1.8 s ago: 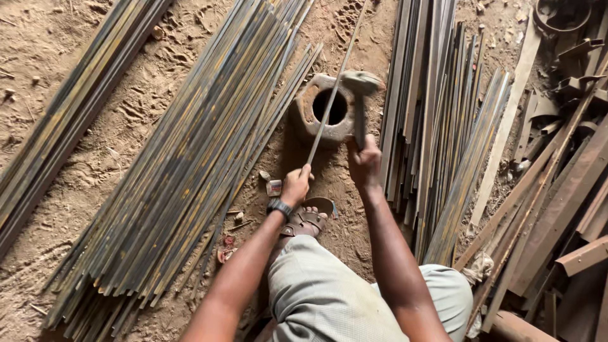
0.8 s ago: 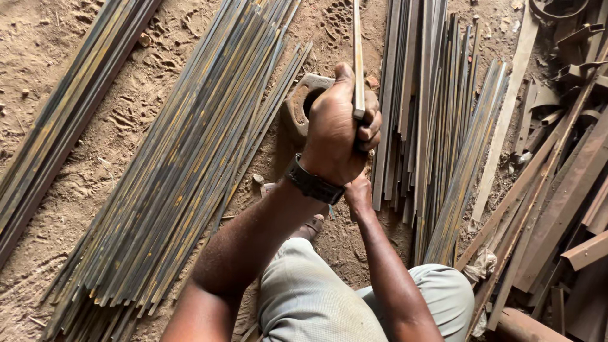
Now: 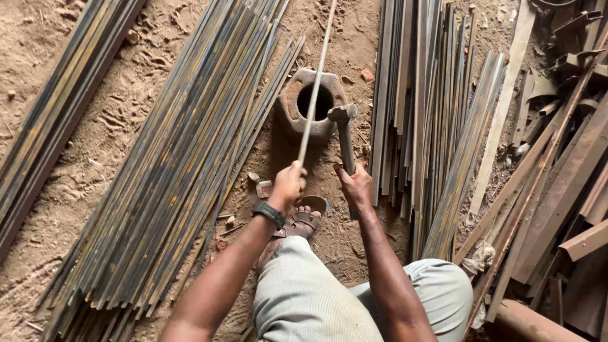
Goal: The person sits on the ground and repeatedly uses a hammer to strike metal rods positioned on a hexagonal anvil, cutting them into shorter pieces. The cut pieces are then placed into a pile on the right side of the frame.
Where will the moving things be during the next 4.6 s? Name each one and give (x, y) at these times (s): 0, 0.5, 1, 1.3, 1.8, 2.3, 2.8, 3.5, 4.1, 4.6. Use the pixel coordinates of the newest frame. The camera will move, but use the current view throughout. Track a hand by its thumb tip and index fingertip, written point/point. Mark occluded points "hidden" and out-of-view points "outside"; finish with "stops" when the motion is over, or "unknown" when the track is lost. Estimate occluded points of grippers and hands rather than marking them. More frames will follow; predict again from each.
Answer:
steel hammer: (345, 141) (327, 125) (346, 173) (375, 202) (409, 231) stops
thin square metal rod: (317, 81) (324, 64) (293, 91) hidden hidden hidden hidden hidden hidden hidden
left hand: (298, 160)/(306, 172) (301, 137)/(301, 148) (272, 189)/(275, 199) (184, 255)/(171, 248) (505, 276)/(531, 253) outside/(433, 333) outside outside outside outside
right hand: (340, 166)/(345, 169) (335, 148)/(338, 157) (337, 186)/(339, 197) (353, 210)/(369, 214) (448, 203)/(453, 204) (419, 258)/(423, 259) (422, 257)/(430, 259) (430, 256)/(438, 253) (441, 241)/(444, 238) (472, 223)/(468, 233)

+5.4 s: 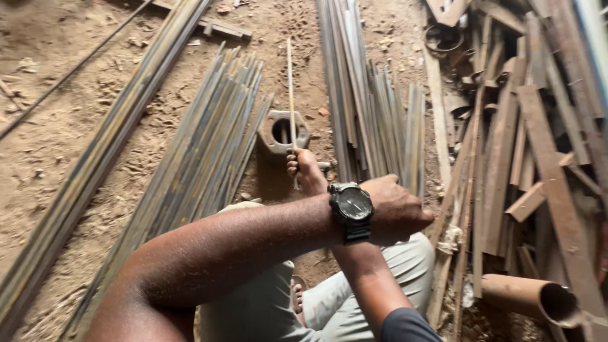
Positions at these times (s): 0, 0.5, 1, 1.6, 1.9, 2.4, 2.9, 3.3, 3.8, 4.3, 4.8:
steel hammer: (326, 167) (326, 167) (326, 167) (318, 194) (315, 178) (319, 147) (308, 163) (310, 181) (306, 169) (301, 158) (292, 139)
thin square metal rod: (292, 106) (293, 93) (285, 79) (276, 82) (271, 105) (273, 122) (269, 120) (274, 81) (274, 80) (271, 115) (278, 115)
left hand: (409, 233)/(405, 223) (301, 115)/(303, 123) (279, 106)/(292, 114) (273, 107)/(287, 109) (270, 167)/(276, 177) (262, 207)/(269, 219) (263, 187)/(268, 197) (268, 98)/(293, 103) (268, 100)/(294, 97) (266, 172)/(274, 180) (269, 188)/(271, 199)
right hand: (293, 146)/(290, 150) (296, 118)/(284, 121) (304, 125)/(295, 134) (312, 216)/(313, 218) (308, 200)/(311, 207) (299, 175)/(308, 174) (310, 190)/(316, 192) (307, 192)/(315, 194) (303, 191)/(309, 196) (302, 190)/(307, 197) (296, 171)/(300, 177)

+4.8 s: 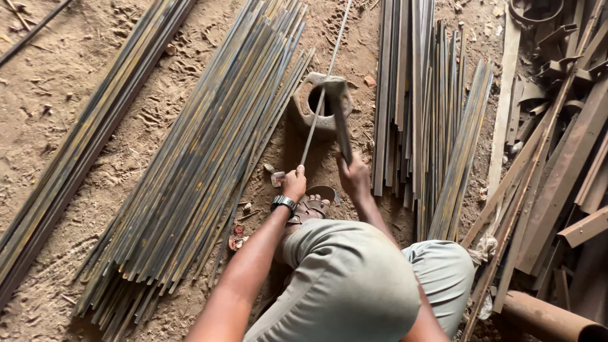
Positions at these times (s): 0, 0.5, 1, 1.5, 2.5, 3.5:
steel hammer: (341, 119) (373, 113) (341, 137) (344, 139) (351, 144) (348, 102)
thin square metal rod: (325, 85) (309, 112) (303, 147) (334, 128) (299, 141) (288, 190)
left hand: (301, 165)/(301, 177) (268, 225)/(271, 237) (263, 245)/(271, 257) (322, 141)/(345, 159) (255, 253)/(255, 250) (236, 307)/(236, 310)
right hand: (341, 157)/(343, 163) (350, 147)/(351, 152) (342, 165)/(347, 172) (341, 167)/(343, 177) (350, 174)/(352, 186) (349, 129)/(353, 141)

